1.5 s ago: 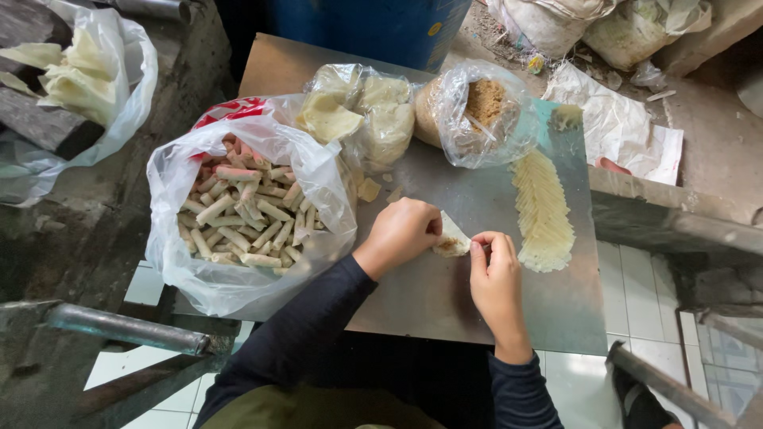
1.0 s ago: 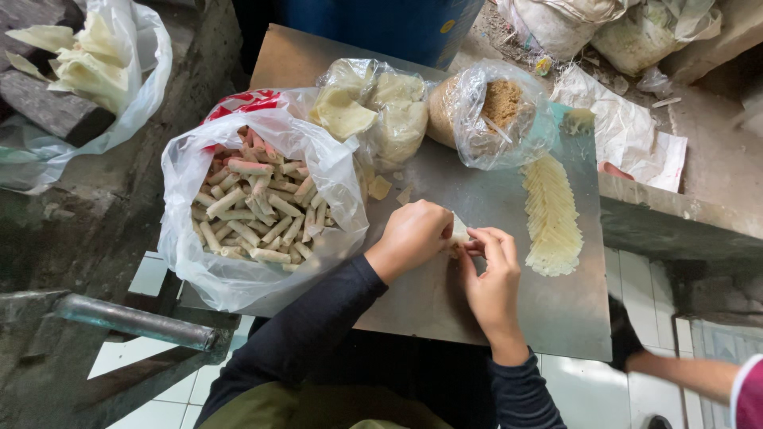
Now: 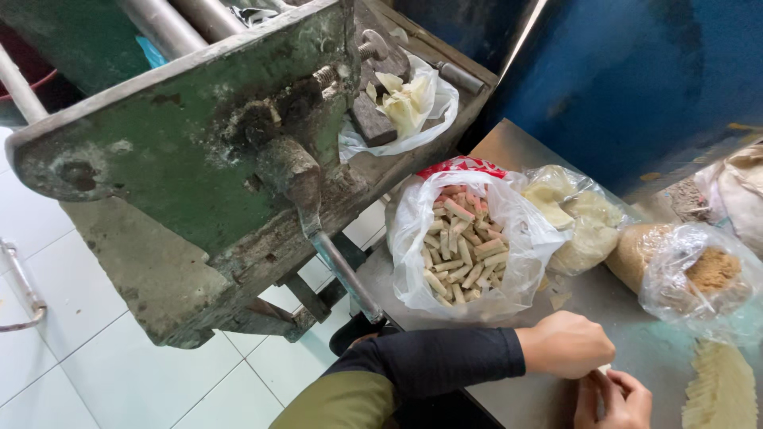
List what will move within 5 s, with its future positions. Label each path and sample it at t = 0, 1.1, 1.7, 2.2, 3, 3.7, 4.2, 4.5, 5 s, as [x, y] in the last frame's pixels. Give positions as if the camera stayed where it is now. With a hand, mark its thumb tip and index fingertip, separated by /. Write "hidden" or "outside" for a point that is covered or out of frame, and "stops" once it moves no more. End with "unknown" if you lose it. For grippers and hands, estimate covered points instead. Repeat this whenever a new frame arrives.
thin pale spring roll wrapper: [603, 371] [610, 356] [619, 363] [614, 361] [629, 323] hidden hidden hidden hidden
thin pale spring roll wrapper: hidden hidden hidden hidden outside outside outside [654, 397] [663, 415]
small wrapper scrap: [558, 294] [558, 294] [558, 294] [558, 294] [558, 294] [558, 294] [558, 294] [588, 323] [648, 381]
left hand: [589, 363]/[586, 362] [603, 360]/[596, 349] [614, 362]/[610, 359] [612, 349]/[608, 334] [592, 327]/[614, 321] outside outside [558, 298]/[561, 298] [651, 365]/[638, 363]
right hand: [588, 364]/[595, 355] [615, 364]/[624, 364] [622, 371]/[630, 368] [623, 359]/[639, 360] outside outside outside [663, 405]/[663, 389] [676, 408]/[673, 382]

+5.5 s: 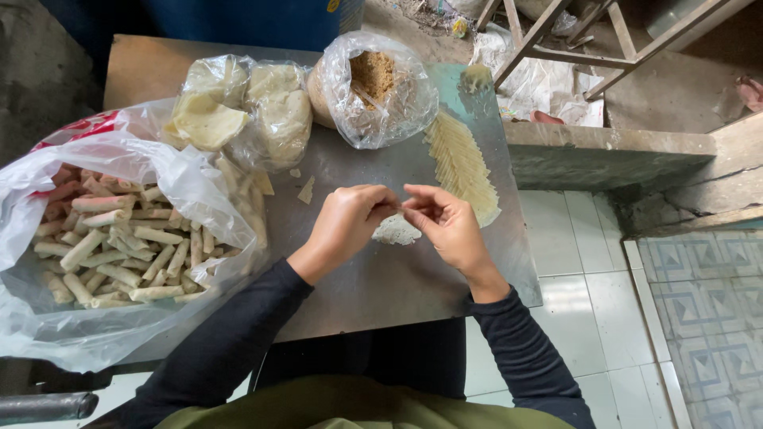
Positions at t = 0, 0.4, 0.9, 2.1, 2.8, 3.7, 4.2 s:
small wrapper scrap: [399, 207] [389, 232] [390, 230] [390, 230] hidden hidden hidden
small clear plastic spoon: hidden hidden hidden [395, 78] [415, 229] [434, 192] [381, 90]
left hand: [396, 210]/[393, 203] [373, 227]/[376, 228] [374, 213]/[367, 208] [361, 232]/[356, 228] [371, 226]/[366, 215] [364, 220]/[367, 210] [373, 219]/[374, 208]
right hand: [410, 213]/[407, 194] [409, 236]/[402, 225] [415, 141]/[424, 115] [430, 69]/[418, 65] [444, 230]/[433, 225] [465, 213]/[457, 204] [418, 175]/[421, 143]

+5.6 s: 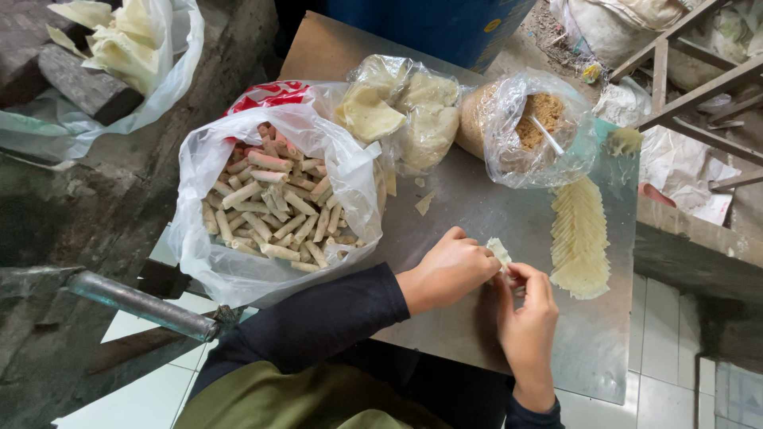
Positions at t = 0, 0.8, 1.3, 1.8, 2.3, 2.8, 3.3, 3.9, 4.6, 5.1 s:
left hand: [476, 275]/[481, 273] [482, 278]/[487, 277] [480, 280]/[490, 278] [481, 280]/[493, 278] [492, 282]/[486, 272] [493, 271]/[493, 267] [489, 265]/[479, 258] [486, 255]/[483, 255] [494, 236]/[488, 229] [511, 251]/[509, 232]
right hand: [500, 277]/[512, 267] [507, 282]/[508, 267] [513, 287]/[520, 278] [507, 291]/[508, 273] [512, 283]/[503, 275] [499, 270]/[501, 263] [495, 269]/[502, 262] [501, 260]/[506, 257] [508, 240]/[515, 243] [553, 248]/[549, 237]

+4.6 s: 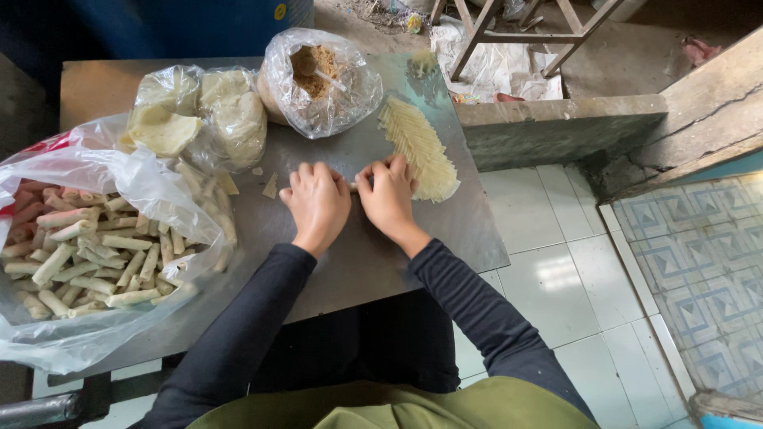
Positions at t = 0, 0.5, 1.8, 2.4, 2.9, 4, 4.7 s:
small clear plastic spoon: [329, 80] [329, 80] [329, 80] [329, 80] [329, 80] [328, 78] [316, 68]
thin pale spring roll wrapper: hidden hidden [434, 184] [425, 182] [458, 147] [352, 200] [347, 198]
left hand: [342, 179]/[334, 176] [356, 182]/[347, 168] [339, 216]/[346, 210] [408, 178]/[413, 174] [398, 187]/[404, 177] [332, 202]/[324, 194] [321, 200]/[321, 191]
right hand: [356, 177]/[363, 176] [383, 163]/[378, 157] [452, 198]/[456, 193] [438, 183]/[438, 180] [460, 136]/[457, 130] [330, 84]/[335, 65] [299, 45]/[291, 33]

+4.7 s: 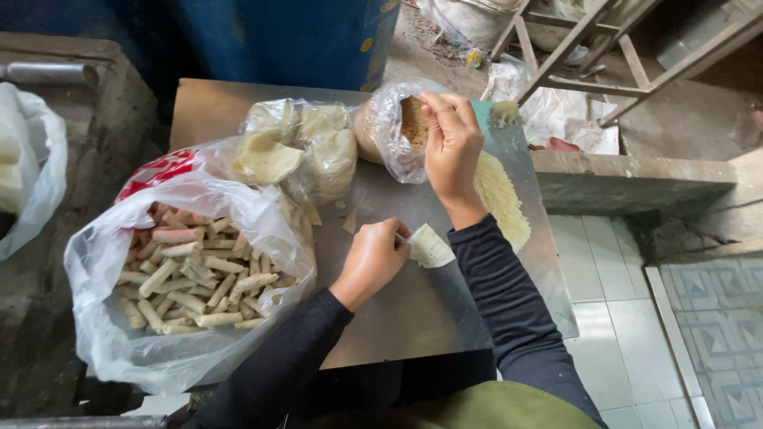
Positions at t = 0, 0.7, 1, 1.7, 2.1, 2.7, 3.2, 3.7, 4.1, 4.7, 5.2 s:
small clear plastic spoon: [428, 118] [421, 107] [427, 106] [431, 108] [434, 109] [464, 134] [449, 244] [467, 263] [431, 125] [431, 133] [431, 133]
left hand: [403, 244]/[403, 235] [403, 243]/[402, 235] [406, 242]/[402, 237] [405, 243]/[402, 238] [406, 240]/[402, 234] [402, 244]/[403, 236] [408, 251]/[406, 239] [412, 253]/[409, 239] [410, 242]/[418, 235] [426, 254]/[422, 248] [419, 264]/[420, 259]
right hand: [426, 100]/[422, 88] [435, 102]/[427, 101] [445, 98]/[438, 98] [436, 96]/[429, 97] [451, 93]/[441, 100] [513, 127]/[499, 130] [485, 243]/[472, 242] [490, 275]/[482, 273] [458, 157]/[447, 136] [460, 255]/[464, 251] [457, 251]/[463, 250]

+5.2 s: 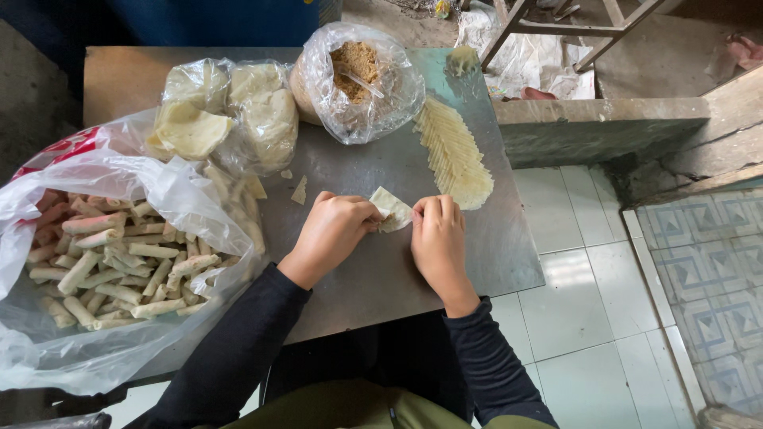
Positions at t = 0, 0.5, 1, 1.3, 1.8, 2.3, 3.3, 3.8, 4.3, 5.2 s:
thin pale spring roll wrapper: [391, 211] [384, 202] [384, 204] [384, 202] [383, 197] [384, 200] [380, 187] [377, 179] hidden hidden
thin pale spring roll wrappers: hidden hidden hidden hidden hidden hidden [467, 192] [466, 196] [480, 170] [463, 177]
left hand: [373, 228]/[374, 223] [372, 221]/[374, 221] [378, 209]/[373, 205] [373, 218]/[369, 216] [381, 207]/[369, 206] [373, 210]/[372, 212] [367, 170]/[363, 158] [374, 185]/[355, 187] [162, 250]/[132, 242] [433, 192]/[418, 185]
right hand: [413, 211]/[418, 210] [392, 227]/[385, 212] [389, 210]/[394, 199] [390, 217]/[396, 210] [389, 206]/[395, 204] [392, 212]/[396, 206] [381, 163]/[393, 154] [464, 209]/[468, 194] [496, 160]/[493, 162] [488, 150]/[485, 153]

